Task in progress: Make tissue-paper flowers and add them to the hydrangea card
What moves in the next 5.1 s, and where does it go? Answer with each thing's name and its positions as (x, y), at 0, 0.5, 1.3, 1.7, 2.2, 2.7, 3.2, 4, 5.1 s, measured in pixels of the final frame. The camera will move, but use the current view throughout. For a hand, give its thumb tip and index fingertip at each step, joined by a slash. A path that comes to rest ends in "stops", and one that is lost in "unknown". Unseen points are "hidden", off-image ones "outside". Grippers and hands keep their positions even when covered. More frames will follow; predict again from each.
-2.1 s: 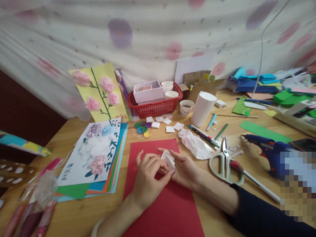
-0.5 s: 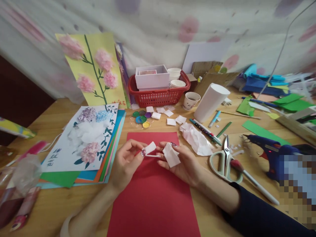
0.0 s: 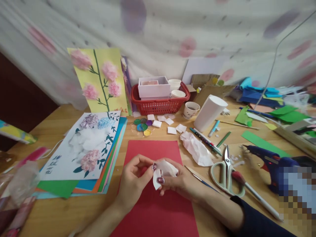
stack of white tissue squares: (168, 169) (174, 178) (180, 169) (180, 173) (175, 172) (171, 183) (174, 177) (176, 175) (174, 174)
small white tissue square: (157, 179) (145, 155) (152, 159) (152, 161) (157, 172) (155, 177) (159, 173) (150, 157) (157, 162)
left hand: (155, 166)/(152, 166) (145, 155)/(141, 150) (153, 159)/(149, 160) (155, 163)/(151, 163) (161, 177)/(149, 177) (162, 176)/(152, 173) (161, 175)/(154, 172) (146, 158)/(144, 157) (156, 169)/(160, 169)
right hand: (159, 182)/(157, 168) (166, 174)/(170, 176) (176, 165)/(176, 166) (167, 162)/(172, 165) (162, 167)/(165, 179) (154, 191)/(162, 191) (164, 175)/(162, 184) (167, 167)/(166, 176) (162, 166)/(161, 176)

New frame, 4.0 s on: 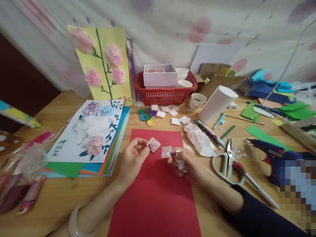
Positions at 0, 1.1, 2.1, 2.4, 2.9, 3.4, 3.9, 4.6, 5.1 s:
small white tissue square: (154, 145) (161, 150) (161, 150) (159, 150) (160, 154) (157, 153) (159, 153) (155, 149) (160, 153)
left hand: (151, 145)/(148, 144) (160, 156)/(164, 156) (158, 154)/(161, 152) (155, 149)/(156, 148) (149, 150)/(153, 153) (154, 154)/(159, 151) (156, 153)/(161, 155) (150, 145)/(151, 145) (159, 151)/(157, 147)

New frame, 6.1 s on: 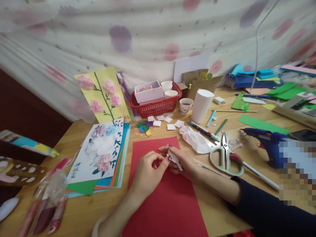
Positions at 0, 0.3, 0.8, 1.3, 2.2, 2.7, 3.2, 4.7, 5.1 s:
stack of white tissue squares: (175, 161) (175, 159) (177, 156) (171, 167) (172, 166) (173, 161) (173, 165) (172, 168) (173, 169)
small white tissue square: hidden (169, 160) (155, 156) (160, 168) (159, 169) (158, 165) (160, 161) (159, 165) (160, 171)
left hand: (167, 157)/(167, 165) (169, 159)/(168, 161) (157, 160)/(153, 163) (165, 176)/(158, 176) (161, 172)/(153, 176) (157, 166)/(156, 161) (160, 166)/(159, 163) (160, 168)/(156, 169) (166, 176)/(159, 177)
right hand: (167, 146)/(161, 151) (169, 144)/(161, 150) (164, 157)/(169, 161) (159, 168)/(163, 177) (159, 166)/(164, 175) (160, 160)/(167, 168) (163, 157)/(163, 168) (162, 161)/(168, 174) (162, 173)/(162, 177)

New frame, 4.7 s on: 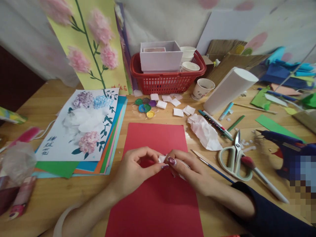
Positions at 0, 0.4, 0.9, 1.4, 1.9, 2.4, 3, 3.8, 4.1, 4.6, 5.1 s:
small white tissue square: (163, 160) (163, 167) (163, 169) (164, 169) stops
left hand: (162, 163)/(158, 164) (170, 174)/(161, 175) (163, 170)/(164, 178) (162, 171)/(164, 179) (161, 169)/(165, 180) (161, 168)/(164, 182) (163, 173)/(162, 181) (163, 169)/(160, 183) (163, 169)/(161, 184) (165, 172)/(158, 181) (163, 169)/(157, 179)
right hand: (169, 158)/(172, 173) (166, 172)/(166, 177) (167, 170)/(169, 177) (167, 170)/(171, 176) (169, 170)/(172, 177) (169, 172)/(173, 178) (165, 170)/(169, 180) (167, 169)/(165, 183) (169, 171)/(165, 185) (165, 173)/(166, 182) (164, 171)/(167, 179)

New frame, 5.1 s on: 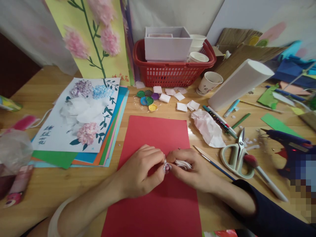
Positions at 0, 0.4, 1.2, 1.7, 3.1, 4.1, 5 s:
stack of white tissue squares: (183, 164) (184, 162) (189, 158) (191, 161) (190, 159) (188, 159) (186, 160)
small white tissue square: (166, 166) (166, 160) (162, 148) (172, 143) (172, 148) (171, 149) (167, 149)
left hand: (165, 164)/(158, 173) (162, 160)/(159, 172) (151, 141)/(149, 153) (125, 122)/(128, 131) (165, 152)/(175, 146) (164, 152)/(174, 146) (162, 150)/(169, 150)
right hand: (166, 166)/(168, 173) (168, 163)/(170, 172) (173, 151)/(173, 161) (179, 144)/(180, 151) (174, 148)/(175, 160) (171, 150)/(176, 161) (169, 153)/(169, 161)

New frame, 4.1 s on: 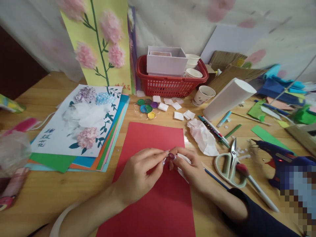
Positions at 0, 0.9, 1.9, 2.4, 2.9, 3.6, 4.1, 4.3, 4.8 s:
small white tissue square: (167, 155) (163, 155) (165, 153) (162, 154) (160, 148) (161, 155) (164, 154) (165, 156) (165, 151)
left hand: (160, 158)/(170, 153) (158, 156)/(166, 156) (160, 158)/(168, 153) (157, 153)/(162, 153) (153, 150)/(155, 149) (157, 152)/(155, 146) (142, 144)/(149, 150) (153, 156)/(166, 157) (159, 159)/(169, 150)
right hand: (167, 156)/(171, 167) (165, 159)/(166, 167) (165, 158)/(162, 160) (170, 162)/(168, 165) (169, 159)/(167, 165) (167, 161)/(166, 164) (169, 161)/(170, 164) (169, 161)/(170, 164) (169, 159)/(162, 157)

